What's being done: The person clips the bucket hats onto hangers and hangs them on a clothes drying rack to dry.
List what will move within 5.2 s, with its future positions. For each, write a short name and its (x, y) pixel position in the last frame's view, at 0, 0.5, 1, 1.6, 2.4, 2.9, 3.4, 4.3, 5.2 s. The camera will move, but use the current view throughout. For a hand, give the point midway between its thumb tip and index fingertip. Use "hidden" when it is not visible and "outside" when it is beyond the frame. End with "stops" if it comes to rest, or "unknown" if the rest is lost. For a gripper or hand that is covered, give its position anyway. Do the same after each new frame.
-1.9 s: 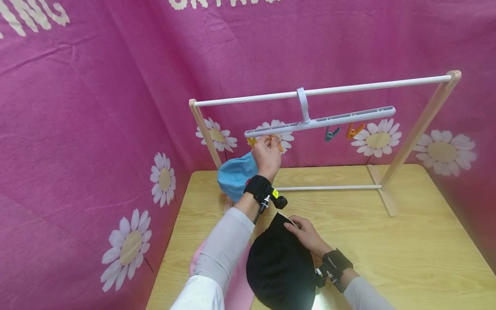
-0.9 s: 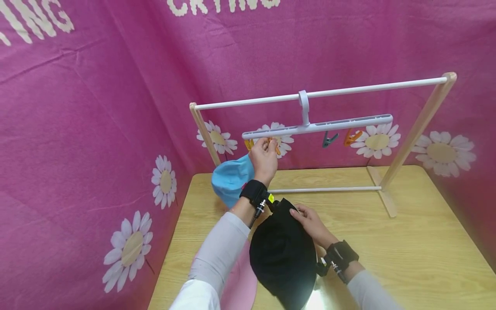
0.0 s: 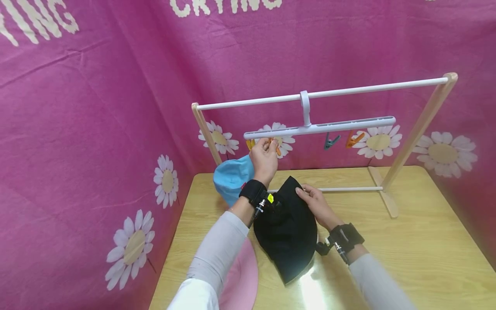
black bucket hat: (286, 231) (287, 217) (287, 210) (286, 205) (285, 204) (286, 202) (286, 200) (287, 193) (287, 196)
right hand: (296, 189) (293, 179) (292, 171) (290, 165) (287, 163) (287, 159) (286, 161) (294, 165) (300, 170)

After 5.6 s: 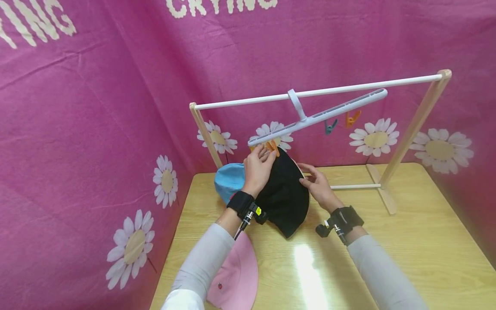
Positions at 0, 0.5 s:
left hand: (273, 148) (290, 146)

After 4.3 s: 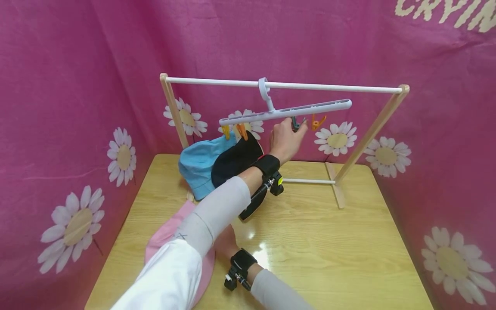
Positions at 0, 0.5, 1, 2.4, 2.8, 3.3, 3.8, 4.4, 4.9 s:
pink bucket hat: (177, 248) hidden hidden (225, 239) (234, 235) (246, 231) (261, 214) (277, 201) (281, 197)
left hand: (302, 129) (301, 129) (299, 129) (296, 127) stops

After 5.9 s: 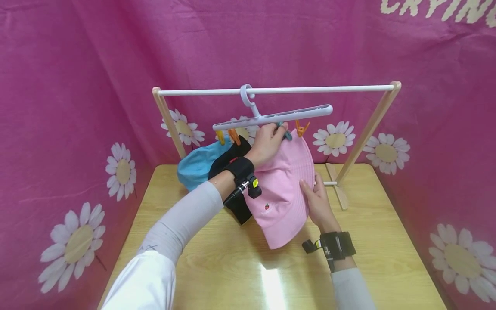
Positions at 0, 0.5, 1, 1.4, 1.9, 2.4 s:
pink bucket hat: (280, 189) (277, 190) (274, 188) (274, 185) (273, 178) (275, 172)
right hand: (303, 174) (299, 171) (294, 170) stops

